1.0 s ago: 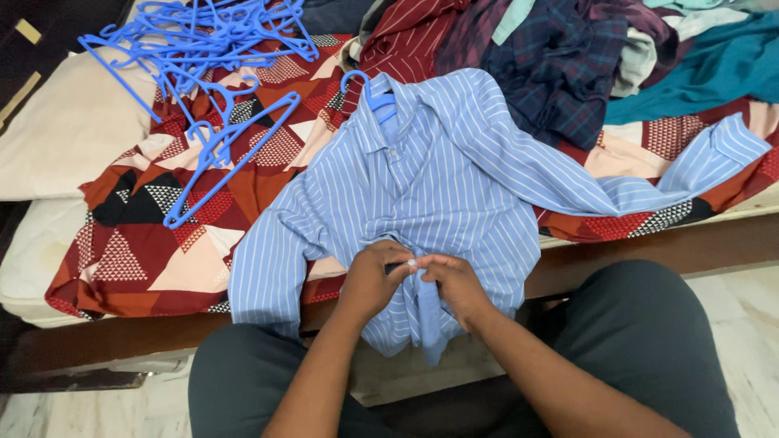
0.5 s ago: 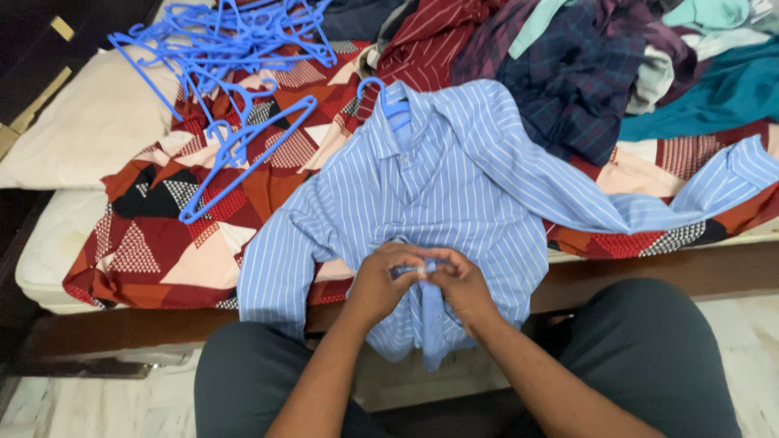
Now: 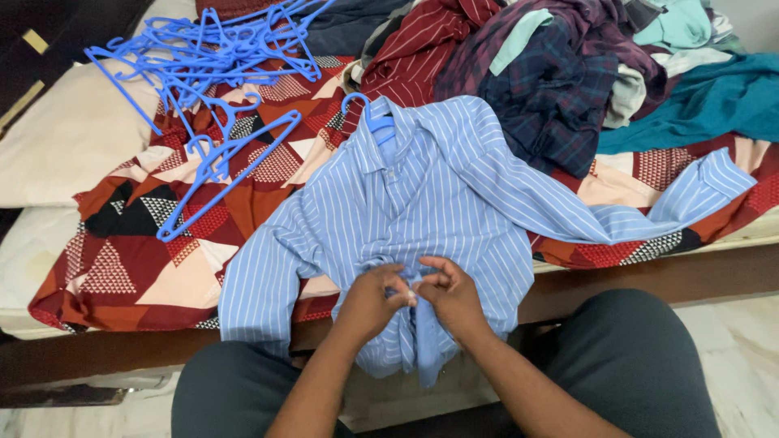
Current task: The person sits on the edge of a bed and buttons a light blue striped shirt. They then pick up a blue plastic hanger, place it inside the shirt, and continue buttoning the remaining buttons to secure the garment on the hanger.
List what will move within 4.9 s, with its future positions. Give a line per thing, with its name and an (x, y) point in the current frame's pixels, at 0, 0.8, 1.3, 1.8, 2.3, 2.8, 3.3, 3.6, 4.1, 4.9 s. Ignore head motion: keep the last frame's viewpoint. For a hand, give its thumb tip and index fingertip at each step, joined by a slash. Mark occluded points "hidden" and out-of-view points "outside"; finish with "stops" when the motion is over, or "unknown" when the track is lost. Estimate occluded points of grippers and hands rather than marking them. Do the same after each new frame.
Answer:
left hand: (411, 302)/(408, 297) (404, 299)/(403, 293) (409, 301)/(412, 275) (407, 300)/(403, 287) (407, 296)/(399, 288) (404, 298)/(406, 280) (389, 298)/(407, 277) (386, 293)/(404, 269) (383, 289)/(406, 263) (357, 273)/(356, 238)
right hand: (417, 286)/(421, 261) (418, 294)/(414, 276) (410, 300)/(411, 282) (411, 297)/(414, 281) (409, 298)/(411, 286) (408, 300)/(407, 285) (413, 298)/(412, 286) (414, 295)/(416, 286) (422, 284)/(417, 286) (408, 287)/(412, 281)

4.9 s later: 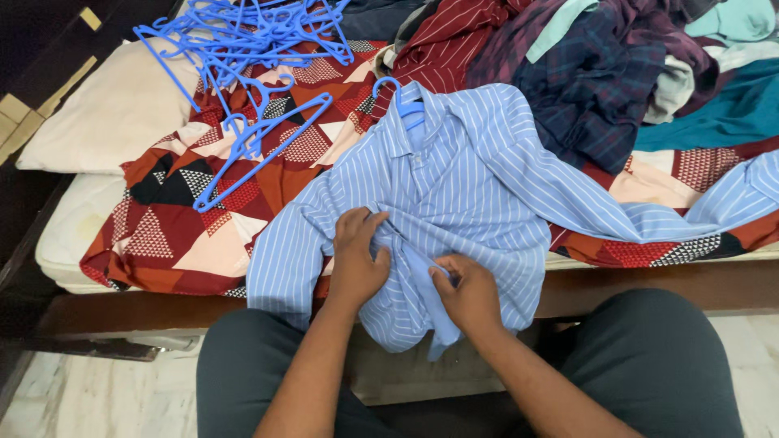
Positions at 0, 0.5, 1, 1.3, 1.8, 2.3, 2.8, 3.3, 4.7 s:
left hand: (383, 252)/(386, 218) (392, 250)/(388, 237) (419, 273)/(403, 286) (425, 283)/(406, 280) (407, 278)/(409, 261) (407, 278)/(408, 262) (415, 275)/(408, 267) (414, 283)/(415, 268) (426, 280)/(420, 267)
right hand: (433, 270)/(437, 265) (440, 264)/(443, 258) (437, 266)/(441, 264) (436, 267)/(440, 263) (437, 269)/(440, 267) (440, 267)/(443, 268) (445, 267)/(448, 269) (448, 265)/(451, 267) (438, 279)/(440, 280)

